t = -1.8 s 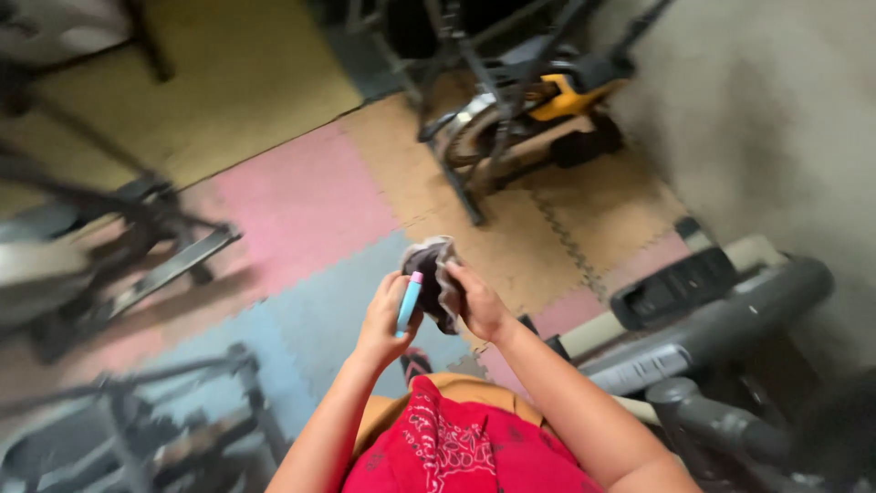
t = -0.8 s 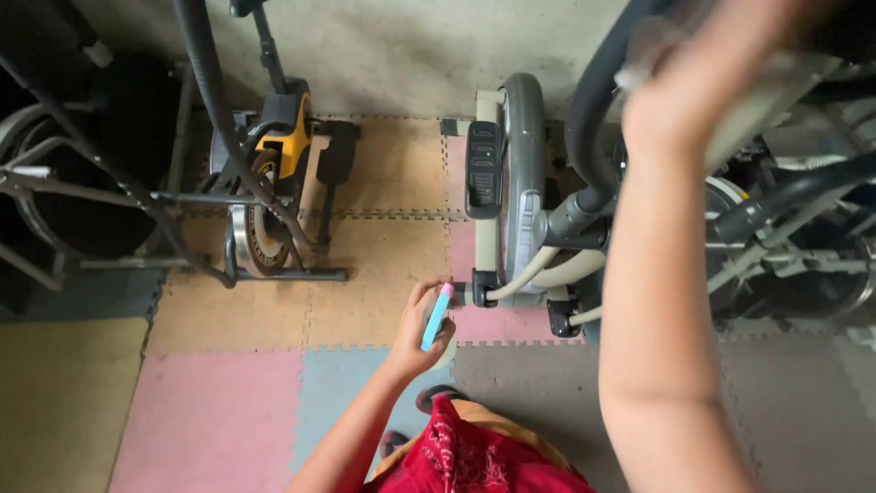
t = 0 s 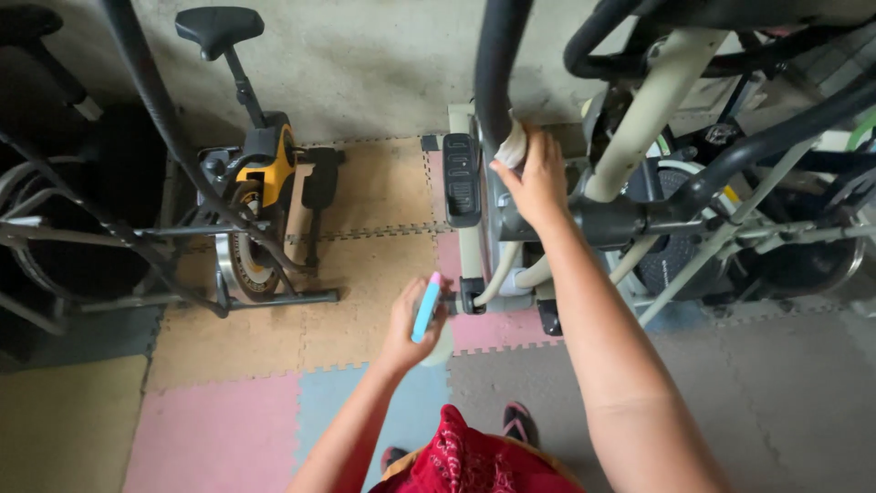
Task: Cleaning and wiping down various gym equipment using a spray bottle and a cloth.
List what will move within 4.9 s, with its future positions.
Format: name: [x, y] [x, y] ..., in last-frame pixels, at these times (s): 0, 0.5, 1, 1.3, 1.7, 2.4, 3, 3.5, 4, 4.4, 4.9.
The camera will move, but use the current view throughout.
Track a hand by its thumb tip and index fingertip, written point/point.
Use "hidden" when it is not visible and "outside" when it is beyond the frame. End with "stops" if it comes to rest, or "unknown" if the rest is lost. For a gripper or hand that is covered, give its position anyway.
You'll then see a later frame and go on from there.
spray bottle with blue and pink trigger head: [430, 319] [506, 232] [531, 188] [521, 186] [509, 186] [510, 189] [490, 270] [519, 246] [539, 239] [538, 236] [527, 250]
gray and white cleaning cloth: [512, 145] [535, 159] [565, 148] outside [460, 34] outside [498, 130] [554, 201] [573, 210] [571, 194] [575, 223]
left hand: [439, 312]/[446, 288] [508, 219]/[507, 189] [533, 171]/[538, 146] [523, 173]/[535, 151] [519, 177]/[533, 149] [525, 180]/[546, 143] [496, 262]/[505, 242] [520, 240]/[528, 213] [546, 243]/[556, 213] [546, 239]/[553, 211] [536, 246]/[547, 218]
right hand: [493, 163]/[526, 123] [516, 182]/[531, 145] [558, 169]/[552, 146] outside outside outside [473, 146]/[495, 105] [543, 210]/[555, 179] [544, 247]/[538, 202] [543, 248]/[528, 205] [562, 248]/[552, 226]

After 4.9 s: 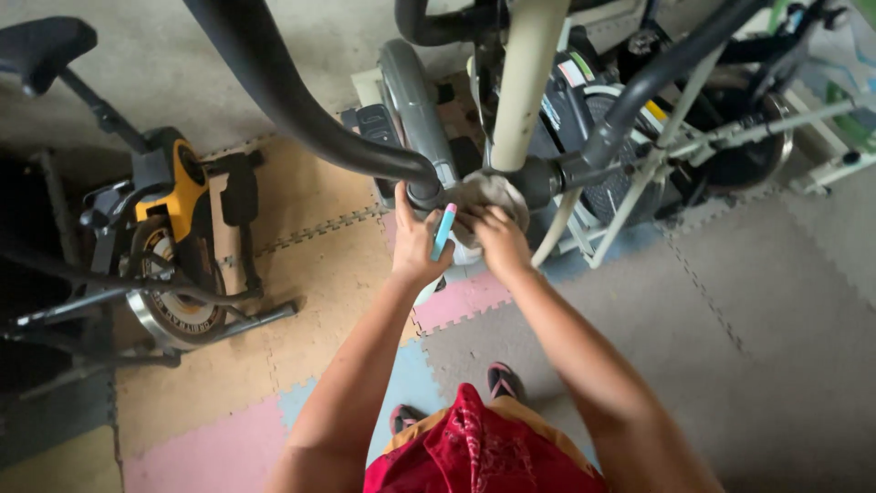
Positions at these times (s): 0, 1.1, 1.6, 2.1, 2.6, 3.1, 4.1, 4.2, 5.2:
spray bottle with blue and pink trigger head: [438, 251] [524, 230] [518, 229] [534, 223] [543, 223] [540, 216] [541, 212] [542, 211] [532, 208]
gray and white cleaning cloth: [489, 201] [537, 163] [574, 146] [566, 160] [557, 172] stops
left hand: [447, 243]/[451, 210] [536, 223]/[507, 165] [529, 220]/[522, 171] [545, 220]/[542, 163] [551, 226]/[565, 180] [560, 209]/[550, 164] [556, 213]/[554, 159] [555, 213]/[553, 159] [543, 203]/[552, 160]
right hand: [481, 231]/[465, 211] [535, 204]/[525, 148] [537, 166]/[533, 142] [558, 159]/[543, 143] [620, 161]/[632, 127] [639, 185]/[657, 145] [657, 188]/[670, 163] [661, 197]/[673, 174] [572, 193]/[569, 167]

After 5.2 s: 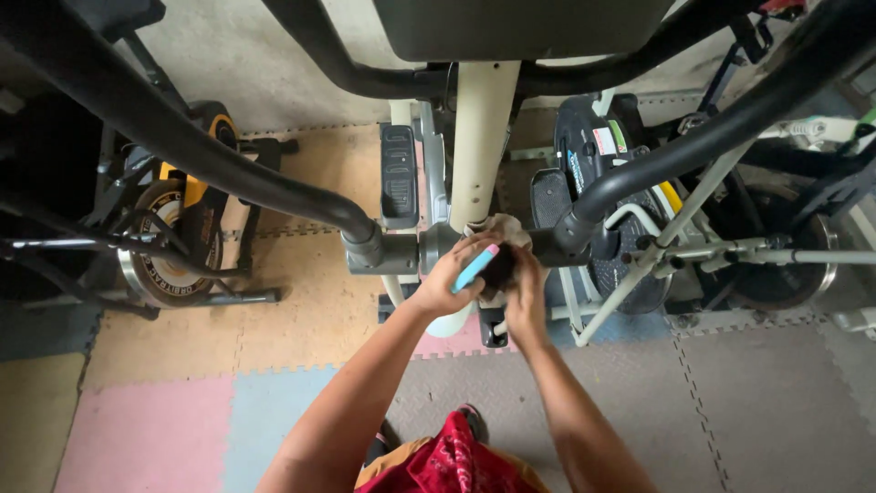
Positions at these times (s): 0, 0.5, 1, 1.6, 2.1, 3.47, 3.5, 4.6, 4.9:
spray bottle with blue and pink trigger head: [463, 286] [460, 278] [469, 280] [464, 286] [461, 289] [486, 293] stops
gray and white cleaning cloth: [502, 253] [501, 243] [500, 241] [530, 248] [636, 204] [643, 154] [624, 163] [531, 225] [521, 232]
left hand: [478, 283]/[495, 243] [471, 265]/[483, 234] [487, 276]/[477, 230] [482, 285]/[470, 234] [481, 284]/[476, 234] [503, 292]/[490, 232] [503, 293]/[490, 232] [501, 297]/[489, 227] [500, 301]/[489, 228]
right hand: [520, 280]/[523, 252] [523, 255]/[518, 225] [495, 224]/[498, 215] [510, 268]/[516, 238] [629, 217]/[654, 188] [592, 194]/[601, 173] [578, 203]/[588, 181] [512, 247]/[517, 223] [510, 244]/[514, 219]

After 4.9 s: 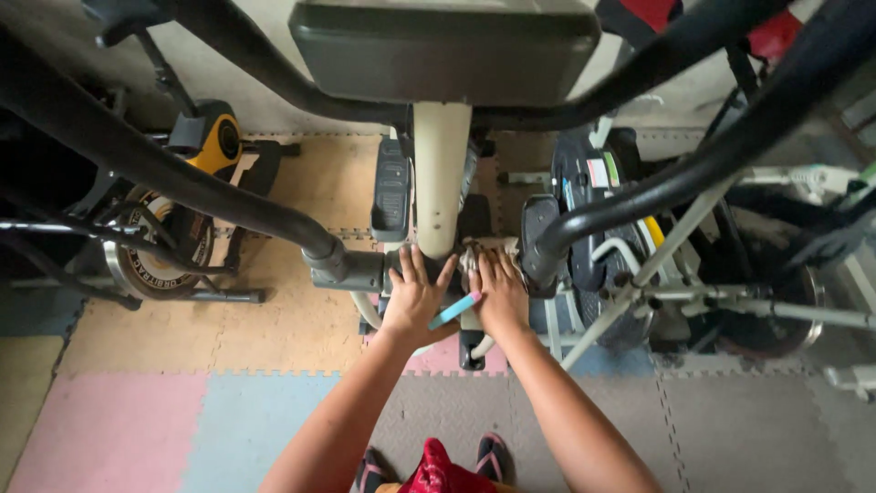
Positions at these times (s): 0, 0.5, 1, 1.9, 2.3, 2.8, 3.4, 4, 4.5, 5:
spray bottle with blue and pink trigger head: [445, 318] [438, 315] [381, 302] [308, 271] [305, 275] [305, 276] [305, 274] [317, 272] stops
gray and white cleaning cloth: [485, 260] [474, 234] [494, 176] [475, 169] [423, 49] [504, 50] [464, 85] [513, 121] [549, 116] [482, 167]
left hand: [456, 328]/[451, 253] [452, 316]/[450, 255] [397, 294]/[402, 267] [326, 250]/[311, 232] [321, 251]/[304, 235] [323, 252]/[302, 235] [319, 251]/[305, 236] [329, 246]/[310, 235] [330, 241]/[309, 231] [330, 251]/[310, 230]
right hand: [472, 272]/[478, 247] [480, 232]/[473, 233] [514, 193]/[500, 178] [427, 224]/[429, 179] [305, 40]/outside [409, 5]/outside [426, 136]/[376, 100] [504, 154]/[531, 102] [507, 138]/[498, 88] [492, 185]/[483, 136]

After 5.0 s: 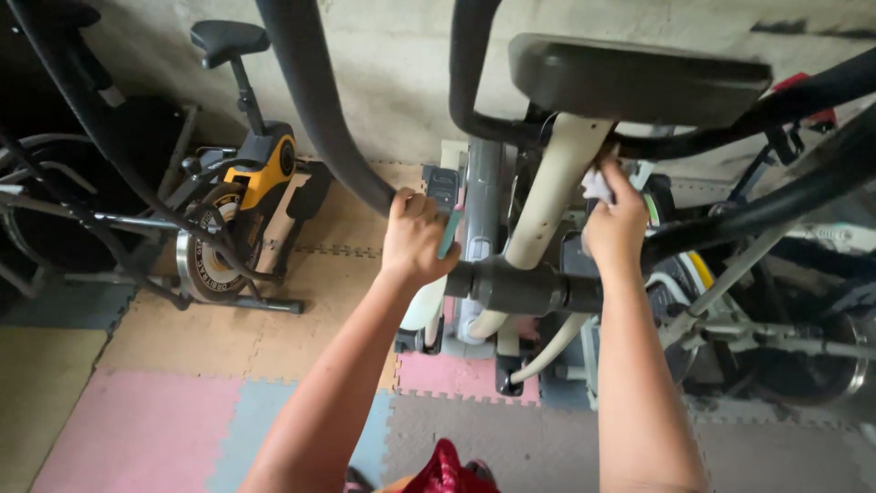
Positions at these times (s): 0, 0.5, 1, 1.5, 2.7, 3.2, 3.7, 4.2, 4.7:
spray bottle with blue and pink trigger head: [438, 263] [436, 266] [436, 257] [434, 266] [308, 349] [204, 378] [118, 360] [77, 196] [42, 114]
gray and white cleaning cloth: [598, 182] [496, 129] [522, 116] [498, 133] [423, 243] [223, 329] [116, 304] [112, 136] outside
left hand: [457, 246]/[439, 227] [455, 248]/[438, 228] [454, 239]/[438, 221] [453, 250]/[437, 227] [326, 336]/[338, 321] [220, 375]/[214, 346] [133, 352]/[121, 316] [103, 190]/[75, 148] [56, 111]/[51, 85]
right hand: [603, 198]/[604, 155] [489, 156]/[506, 111] [480, 114]/[487, 116] [483, 150]/[489, 108] [407, 275]/[422, 234] [207, 341]/[221, 312] [94, 323]/[106, 294] [95, 144]/[112, 126] outside

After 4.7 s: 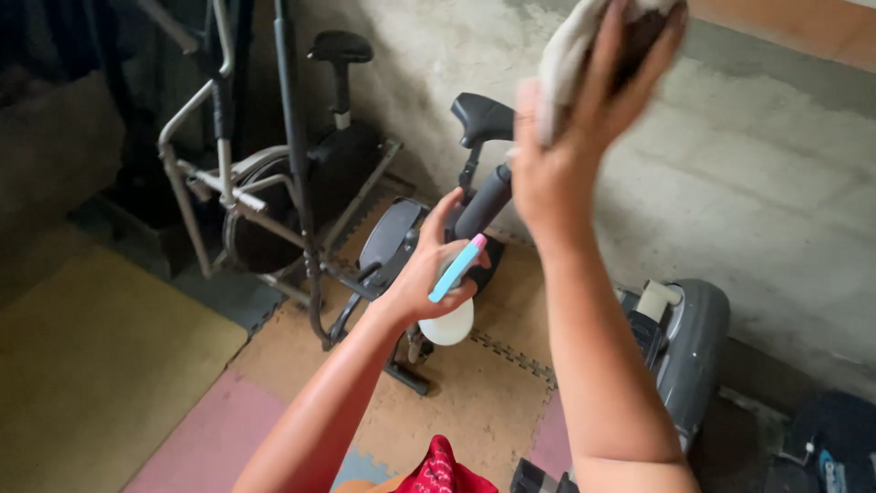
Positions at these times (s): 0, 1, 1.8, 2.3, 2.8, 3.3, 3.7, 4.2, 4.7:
spray bottle with blue and pink trigger head: [452, 290] [444, 277] [417, 299] [444, 284] [440, 285] [451, 286] [450, 290] [396, 322] [400, 321]
gray and white cleaning cloth: [600, 55] hidden [486, 175] [511, 160] [497, 178] [492, 180] [494, 189] [474, 206] [455, 238]
left hand: [464, 289]/[479, 265] [454, 281]/[466, 255] [460, 292]/[477, 237] [460, 288]/[473, 256] [455, 289]/[470, 263] [466, 294]/[478, 263] [466, 295]/[476, 263] [415, 325]/[430, 302] [409, 329]/[432, 300]

